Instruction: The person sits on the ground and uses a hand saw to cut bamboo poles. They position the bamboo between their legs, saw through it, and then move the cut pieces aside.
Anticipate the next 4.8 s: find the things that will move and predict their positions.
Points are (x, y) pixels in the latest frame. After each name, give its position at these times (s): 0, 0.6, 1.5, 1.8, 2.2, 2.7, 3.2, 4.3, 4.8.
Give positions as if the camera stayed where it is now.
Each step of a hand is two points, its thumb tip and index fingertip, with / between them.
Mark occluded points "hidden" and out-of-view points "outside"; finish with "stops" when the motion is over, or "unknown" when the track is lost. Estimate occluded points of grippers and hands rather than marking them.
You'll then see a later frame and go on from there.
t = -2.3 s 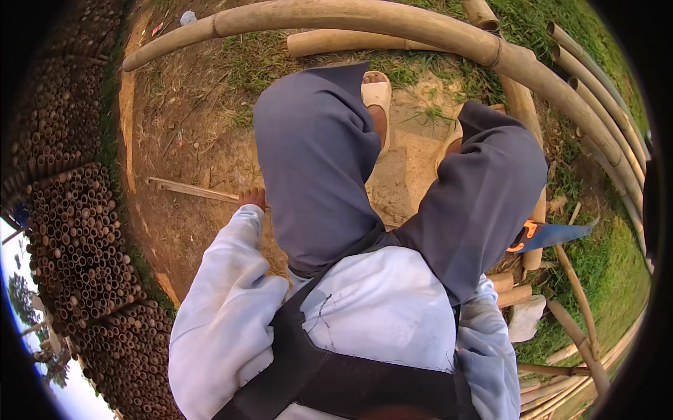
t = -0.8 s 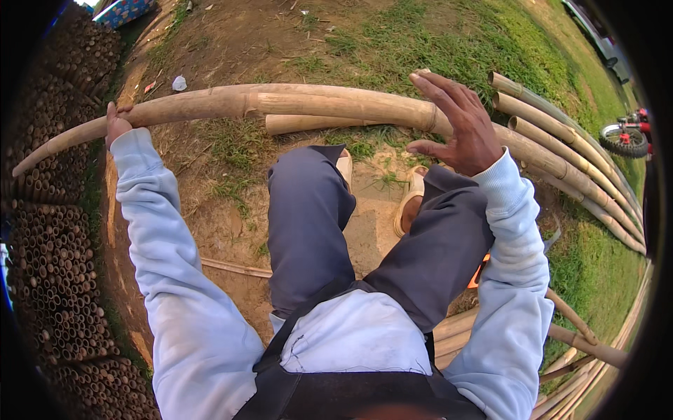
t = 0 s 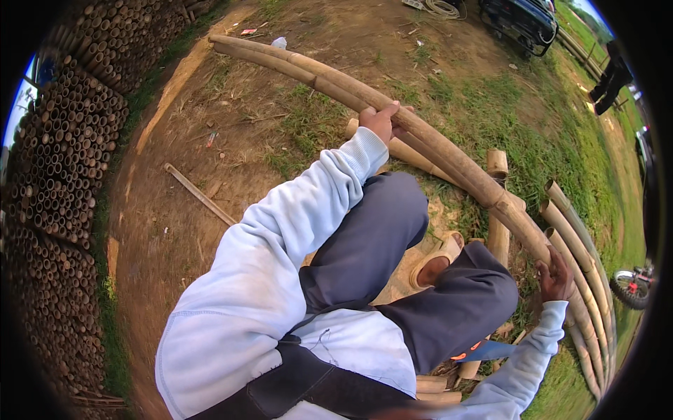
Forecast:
long thick bamboo pole: (431, 145) (457, 169) (509, 217) (521, 230) (526, 235) (528, 240) (531, 254) (492, 212) (498, 201)
long split bamboo strip: (373, 97) (404, 114) (452, 153) (445, 145) (430, 134) (446, 150) (445, 154) (333, 83) (421, 128)
left hand: (395, 100)/(396, 104) (417, 126)/(403, 142) (445, 187)/(461, 151) (458, 192)/(473, 150) (479, 204)/(489, 159) (490, 225)/(503, 198) (486, 228)/(498, 206) (396, 149)/(419, 130) (393, 140)/(418, 109)
right hand: (540, 266)/(551, 247) (534, 245)/(541, 231) (524, 250)/(538, 239) (430, 348)/(436, 344) (458, 332)/(463, 327) (546, 261)/(530, 257) (540, 252)/(527, 254) (489, 302)/(483, 299) (431, 340)/(447, 342)

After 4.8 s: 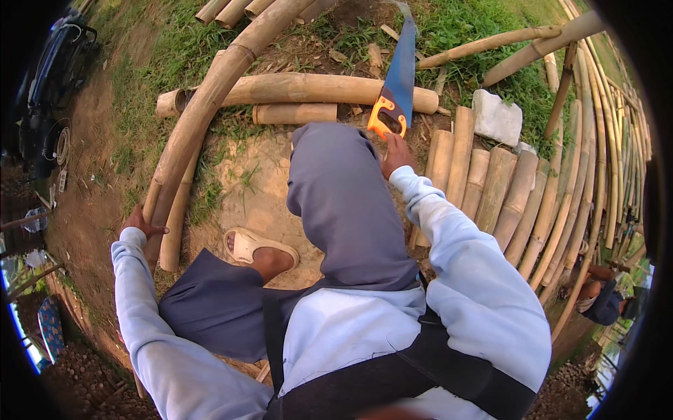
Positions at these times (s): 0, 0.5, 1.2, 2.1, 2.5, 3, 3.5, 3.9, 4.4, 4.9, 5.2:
long thick bamboo pole: (216, 89) (207, 101) (193, 130) (188, 134) (181, 145) (182, 145) (180, 146) (180, 146) (180, 148) (180, 147) (181, 143)
hand saw with orange handle: (397, 89) (400, 80) (276, 48) (214, 155) (200, 177) (190, 213) (191, 215) (197, 220) (217, 226) (217, 241) (170, 200)
long split bamboo strip: (150, 202) (129, 311) (123, 321) (117, 324) (116, 322) (117, 307) (117, 310) (118, 309) (118, 311) (117, 305) (117, 303)
left hand: (165, 234)/(135, 205) (172, 228)/(147, 207) (183, 210)/(164, 192) (167, 196)/(157, 191) (176, 196)/(154, 185) (183, 208)/(156, 186) (182, 210)/(158, 189) (180, 208)/(160, 192) stops
right hand: (382, 155)/(386, 134) (384, 121)/(390, 111) (349, 135)/(354, 134) (259, 204)/(259, 191) (251, 220)/(255, 210) (238, 245)/(240, 236) (240, 249)/(242, 241) (240, 255)/(244, 246) (254, 257)/(260, 250) (245, 263)/(243, 252) (212, 227)/(223, 223)

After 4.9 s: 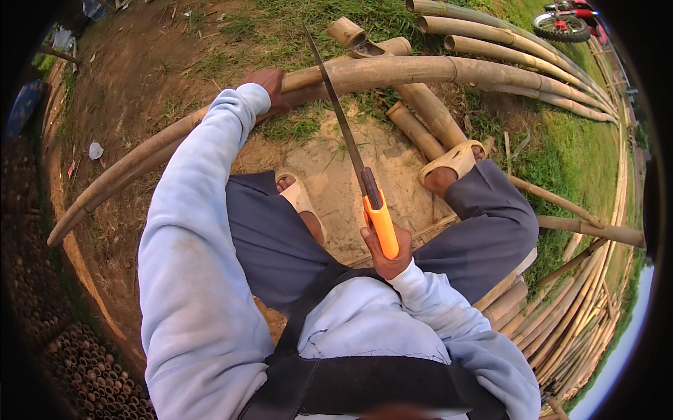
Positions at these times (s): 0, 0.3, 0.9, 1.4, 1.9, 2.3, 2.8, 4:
long thick bamboo pole: (357, 73) (362, 72) (357, 73) (348, 75) (348, 75) (361, 72) (360, 72) (387, 71)
hand saw with orange handle: (365, 176) (335, 102) (341, 102) (343, 106) (342, 105) (340, 103) (348, 133) (330, 103)
long split bamboo strip: (179, 128) (182, 125) (171, 139) (164, 197) (175, 226) (124, 263) stops
left hand: (286, 110)/(275, 83) (286, 109)/(276, 80) (286, 90)/(279, 73) (279, 141)/(275, 126) (282, 162)/(279, 155) (295, 101)/(286, 65) (295, 108)/(288, 79) (288, 112)/(282, 77)
right hand: (358, 213)/(360, 202) (338, 157)/(346, 163) (341, 158)/(347, 161) (341, 158)/(346, 159) (343, 159)/(347, 159) (339, 159)/(346, 163) (348, 193)/(352, 195) (331, 165)/(343, 152)

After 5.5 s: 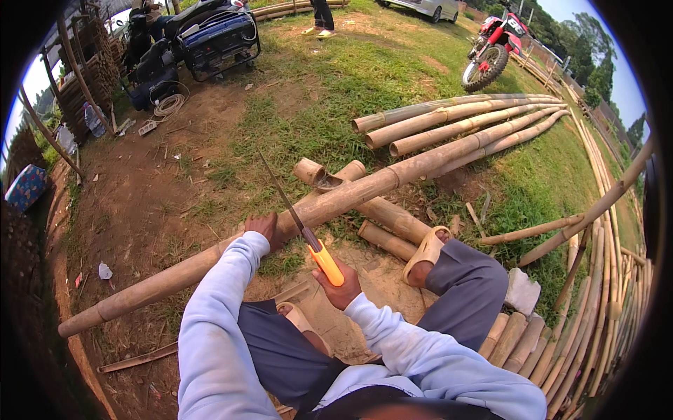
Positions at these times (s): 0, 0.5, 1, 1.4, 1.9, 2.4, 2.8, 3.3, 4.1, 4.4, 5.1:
right hand: (313, 273)/(318, 260) (314, 272)/(318, 263) (315, 272)/(319, 265) (315, 272)/(319, 264) (315, 271)/(319, 263) (316, 272)/(319, 261) (315, 272)/(320, 264) (316, 272)/(319, 263) (316, 272)/(319, 260) (316, 273)/(319, 261) (326, 280)/(328, 278)

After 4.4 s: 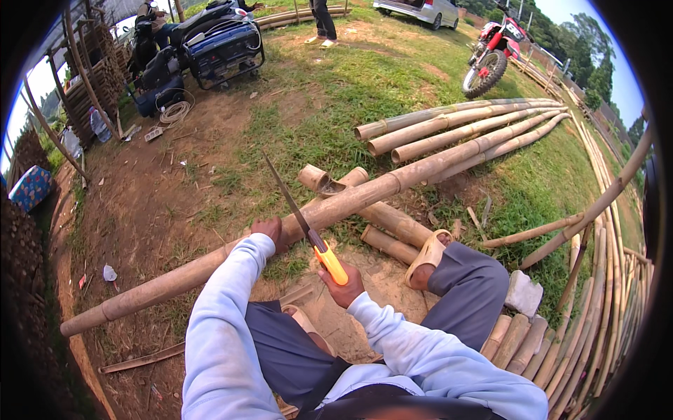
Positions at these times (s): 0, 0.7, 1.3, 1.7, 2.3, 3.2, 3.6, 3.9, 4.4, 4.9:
long thick bamboo pole: (336, 207) (332, 209) (330, 211) (328, 210) (329, 209) (338, 216) stops
hand saw with orange handle: (310, 233) (316, 236) (332, 268) (320, 246) (309, 231) (318, 247) (321, 250) (352, 291) stops
right hand: (320, 274)/(323, 263) (330, 281)/(331, 279) (346, 313)/(347, 308) (335, 296)/(337, 294) (317, 281)/(326, 271) (324, 292)/(331, 279) (332, 298)/(335, 290) (360, 325)/(360, 316) (360, 329)/(362, 324) (360, 330)/(363, 327)

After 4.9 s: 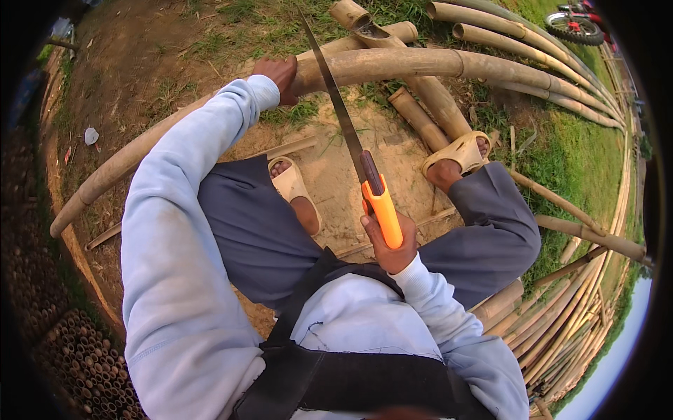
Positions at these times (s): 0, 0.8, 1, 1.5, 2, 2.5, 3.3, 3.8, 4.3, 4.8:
hand saw with orange handle: (364, 161) (339, 89) (341, 91) (342, 94) (342, 92) (337, 86) (334, 88) (334, 92) (345, 102) (342, 106)
long split bamboo strip: (113, 231) (113, 231) (113, 231) (191, 189) (183, 200) (178, 229) (134, 297) stops
left hand: (290, 99)/(283, 68) (290, 98)/(283, 62) (272, 102)/(276, 88) (233, 157)/(229, 152) (217, 175)/(212, 170) (191, 213)/(184, 208) (243, 96)/(232, 76) (282, 102)/(271, 65) (286, 97)/(271, 68) (286, 96)/(270, 67)
right hand: (363, 220)/(366, 217) (341, 151)/(346, 151) (342, 148)/(347, 149) (344, 151)/(348, 150) (343, 148)/(347, 145) (338, 139)/(344, 140) (332, 145)/(341, 148) (333, 148)/(341, 152) (353, 165)/(357, 167) (356, 175)/(360, 174)

